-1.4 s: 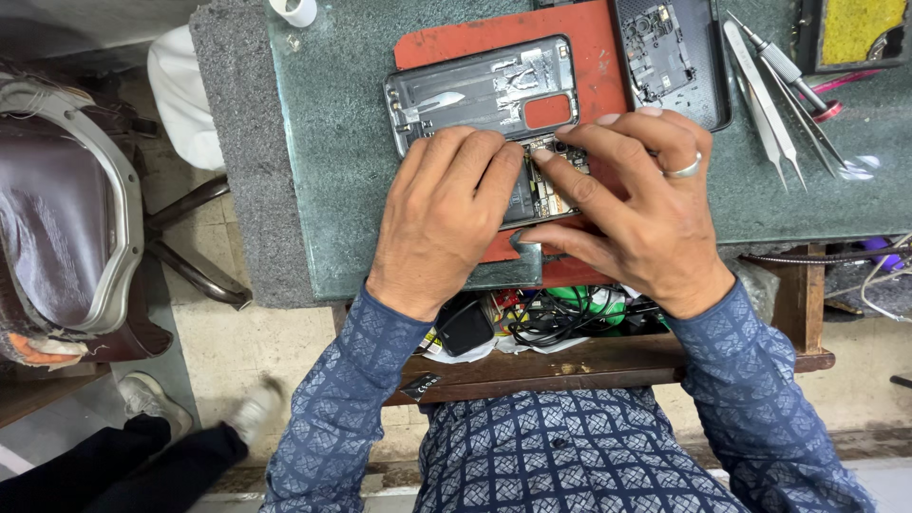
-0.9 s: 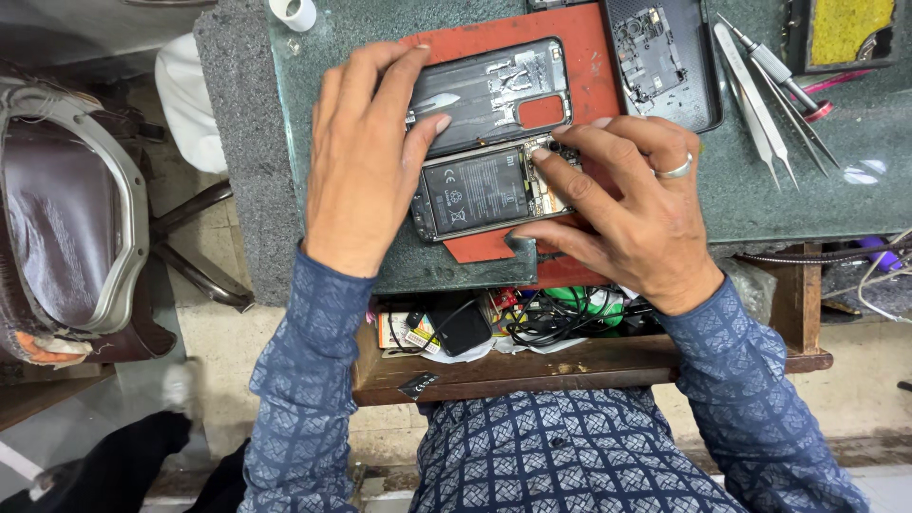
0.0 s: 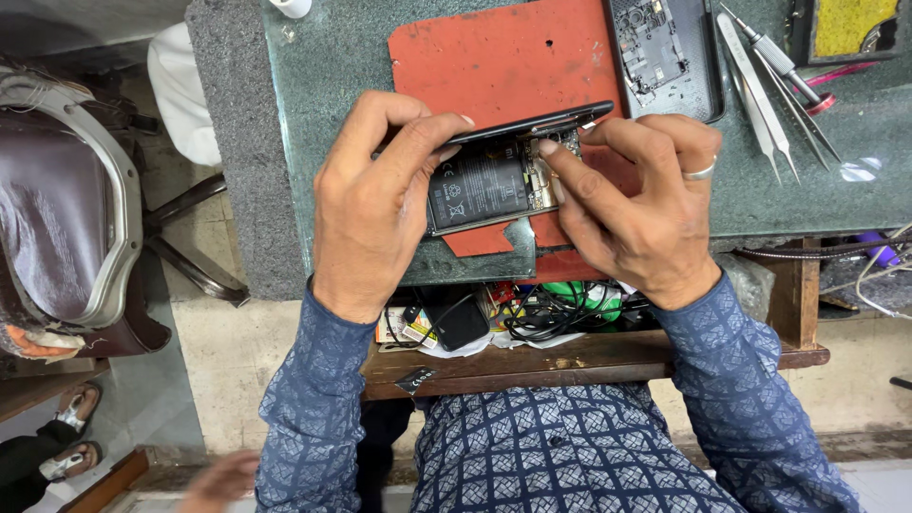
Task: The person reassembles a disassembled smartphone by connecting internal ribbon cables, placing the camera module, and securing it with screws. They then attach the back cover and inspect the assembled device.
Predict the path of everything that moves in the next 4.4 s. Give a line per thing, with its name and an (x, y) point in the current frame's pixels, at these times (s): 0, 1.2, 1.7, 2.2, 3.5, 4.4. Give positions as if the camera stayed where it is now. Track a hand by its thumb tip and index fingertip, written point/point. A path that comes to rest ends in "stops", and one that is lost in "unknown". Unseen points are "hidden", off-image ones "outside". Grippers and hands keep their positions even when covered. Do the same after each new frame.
dark phone back cover with camera cutout: (513, 127) (507, 107) (481, 81) (481, 83) (475, 88) (475, 88)
left hand: (441, 150)/(459, 118) (453, 133)/(454, 83) (449, 142)/(464, 122) (457, 141)/(461, 119) (498, 186)/(491, 147) (504, 201)/(503, 147)
right hand: (560, 181)/(543, 145) (524, 199)/(512, 147) (512, 203)/(503, 147) (511, 202)/(503, 143) (538, 195)/(530, 146) (539, 192)/(525, 147)

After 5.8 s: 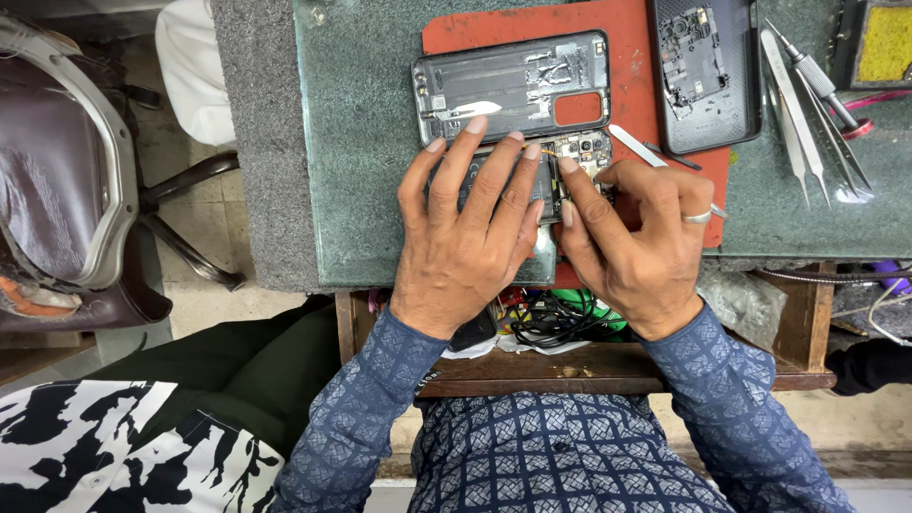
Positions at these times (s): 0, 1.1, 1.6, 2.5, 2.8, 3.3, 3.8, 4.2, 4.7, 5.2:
right hand: (574, 206)/(567, 163) (569, 204)/(561, 158) (571, 197)/(567, 162) (584, 174)/(562, 146) (586, 173)/(566, 148) (581, 171)/(564, 146) (576, 174)/(564, 149) (589, 168)/(577, 139) (584, 175)/(566, 144) (586, 178)/(565, 144)

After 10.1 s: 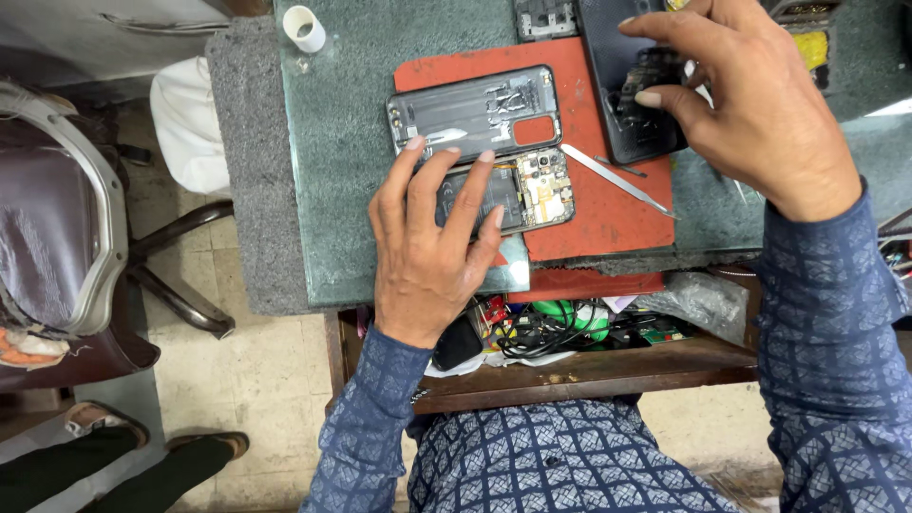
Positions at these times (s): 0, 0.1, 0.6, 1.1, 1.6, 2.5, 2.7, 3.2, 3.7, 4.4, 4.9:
black camera module cover plate: (654, 77) (667, 73) (686, 73) (691, 78) (599, 154) (548, 181) stops
left hand: (495, 213)/(490, 159) (493, 212)/(488, 158) (486, 208)/(477, 155) (482, 201)/(473, 154) (513, 217)/(501, 172) (552, 238)/(530, 121) (552, 240)/(537, 132) (553, 243)/(536, 138) (528, 237)/(519, 170) (530, 238)/(522, 189) (536, 231)/(522, 195)
right hand: (649, 101)/(635, 28) (658, 100)/(651, 39) (686, 77)/(722, 36) (702, 99)/(702, 78) (634, 172)/(612, 158) (580, 228)/(569, 162) (572, 230)/(561, 164) (570, 228)/(557, 170) (570, 225)/(550, 185) (573, 222)/(546, 188) (566, 225)/(552, 172)

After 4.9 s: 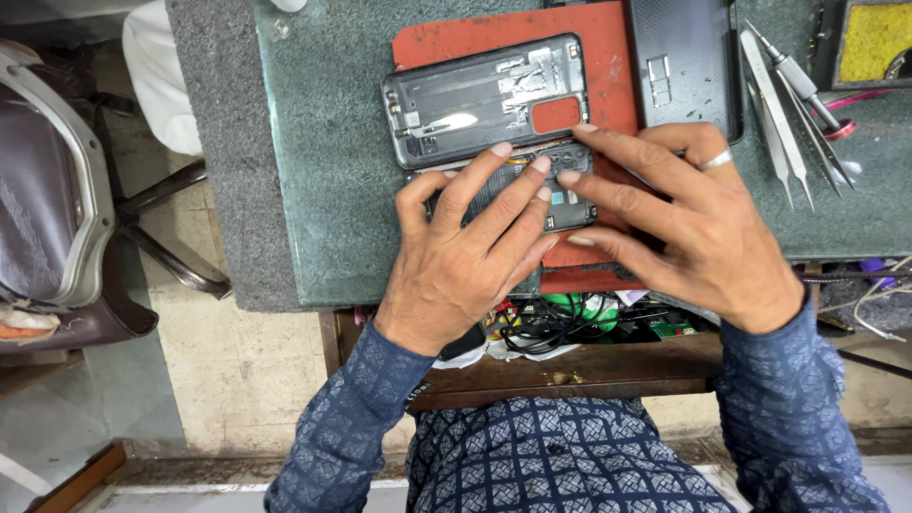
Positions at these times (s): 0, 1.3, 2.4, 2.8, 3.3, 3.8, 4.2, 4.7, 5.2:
silver precision screwdriver with red cap: (799, 80) (799, 80) (799, 80) (799, 80) (799, 80) (799, 80) (800, 82) (843, 81) (679, 227)
left hand: (552, 241)/(539, 199) (552, 234)/(542, 203) (545, 255)/(556, 225) (525, 270)/(557, 229) (520, 269)/(542, 224) (536, 260)/(541, 232) (547, 256)/(547, 234) (551, 253)/(550, 230) (548, 250)/(549, 227)
right hand: (588, 239)/(577, 179) (583, 197)/(569, 154) (608, 252)/(585, 219) (616, 261)/(593, 228) (599, 250)/(568, 224) (672, 251)/(656, 217) (865, 170)/(871, 144) (853, 149)/(883, 130) (695, 225)/(718, 226)

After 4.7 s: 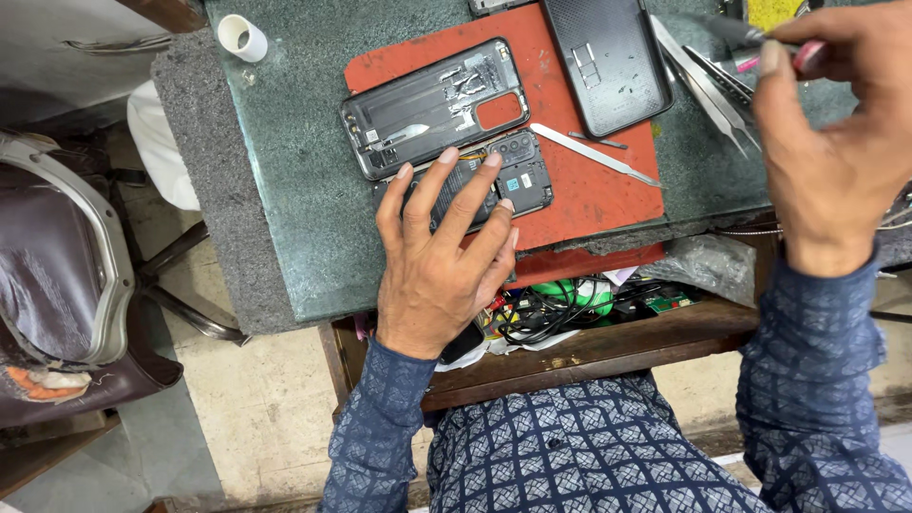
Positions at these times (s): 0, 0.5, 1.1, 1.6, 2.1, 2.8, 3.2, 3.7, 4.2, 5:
silver precision screwdriver with red cap: (752, 37) (624, 190) (747, 70) (738, 77) (576, 103) (565, 106) (564, 107) (568, 106) (568, 107) hidden
left hand: (512, 234)/(506, 213) (509, 232)/(505, 211) (509, 234)/(505, 210) (509, 232)/(505, 208) (502, 234)/(502, 206) (501, 237)/(499, 207) (502, 235)/(500, 206) (482, 238)/(498, 205) (466, 229)/(486, 185) (479, 226)/(490, 185)
right hand: (765, 94)/(785, 72) (622, 182)/(640, 178) (716, 74)/(830, 21) (702, 73)/(800, 36) (535, 115)/(609, 52) (529, 115)/(588, 55) (529, 117)/(588, 56) (534, 121)/(594, 59) (533, 120)/(592, 57) (503, 143)/(477, 89)

